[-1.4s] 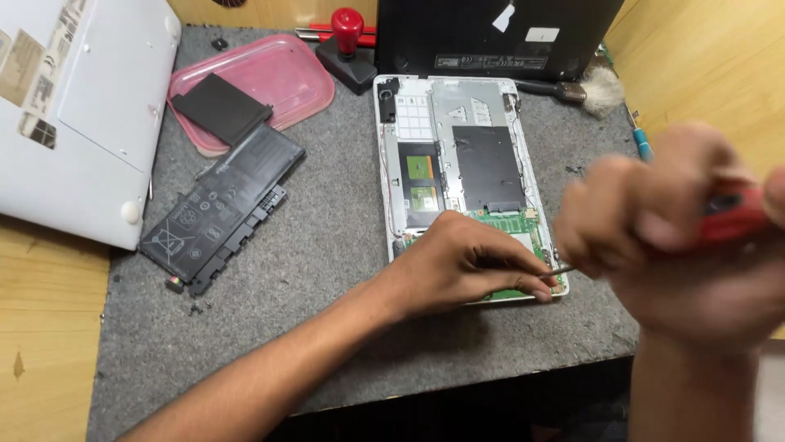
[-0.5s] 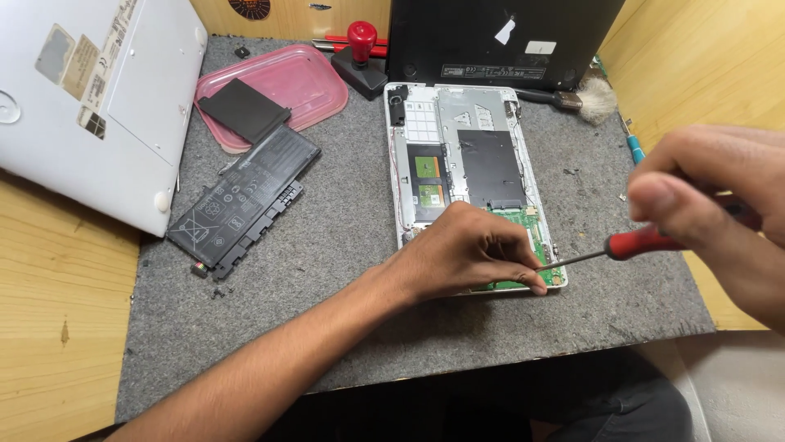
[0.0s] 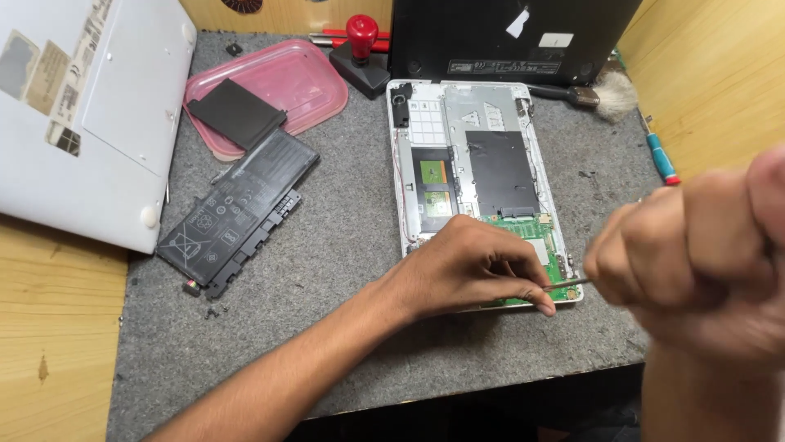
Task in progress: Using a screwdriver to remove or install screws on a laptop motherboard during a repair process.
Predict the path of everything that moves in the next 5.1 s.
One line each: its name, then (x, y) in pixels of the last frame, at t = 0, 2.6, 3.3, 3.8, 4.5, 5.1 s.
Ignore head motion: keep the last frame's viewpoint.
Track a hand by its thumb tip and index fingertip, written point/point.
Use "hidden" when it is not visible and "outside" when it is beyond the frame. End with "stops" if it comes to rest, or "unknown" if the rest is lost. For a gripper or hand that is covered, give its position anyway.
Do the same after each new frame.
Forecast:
red and black screwdriver: (577, 281) hidden (685, 268) (713, 286) (700, 257) (687, 253)
left hand: (548, 312)/(550, 297) (553, 327)/(543, 307) (562, 331)/(542, 301) (574, 323)/(572, 314) (572, 325)/(560, 304) (574, 332)/(586, 313)

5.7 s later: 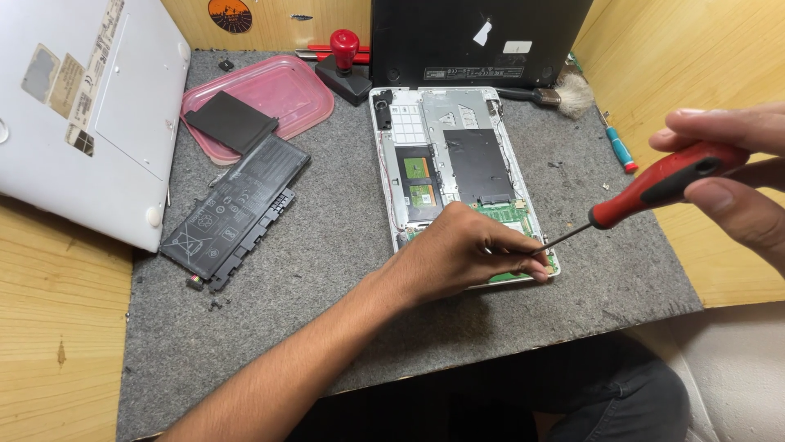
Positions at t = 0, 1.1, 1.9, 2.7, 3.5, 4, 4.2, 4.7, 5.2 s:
red and black screwdriver: (640, 195) (631, 202) (628, 197) (630, 199) (630, 200) (634, 210) (622, 196) (636, 200) (637, 213)
right hand: (699, 188)/(673, 119) (685, 195)/(657, 131) (649, 170)/(640, 165) (664, 179)/(641, 161) (668, 183)/(640, 162) (671, 204)/(616, 157) (651, 197)/(645, 125) (689, 207)/(662, 138) (655, 235)/(651, 151)

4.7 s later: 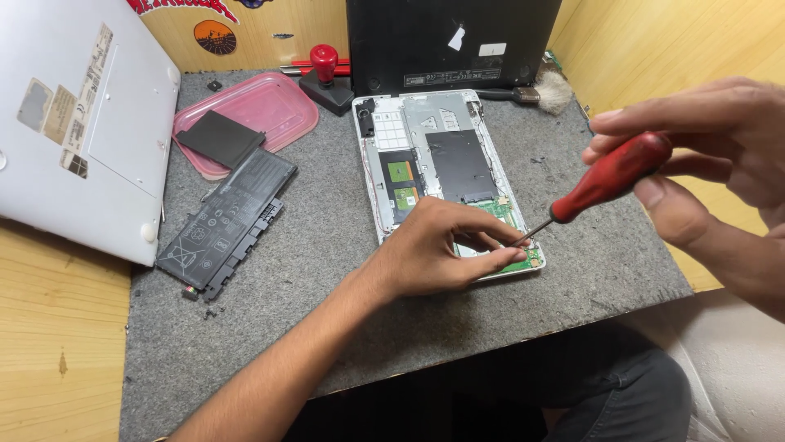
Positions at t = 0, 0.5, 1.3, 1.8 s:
right hand: (640, 191)/(609, 128) (613, 220)/(602, 140) (627, 214)/(620, 130) (626, 214)/(625, 120)

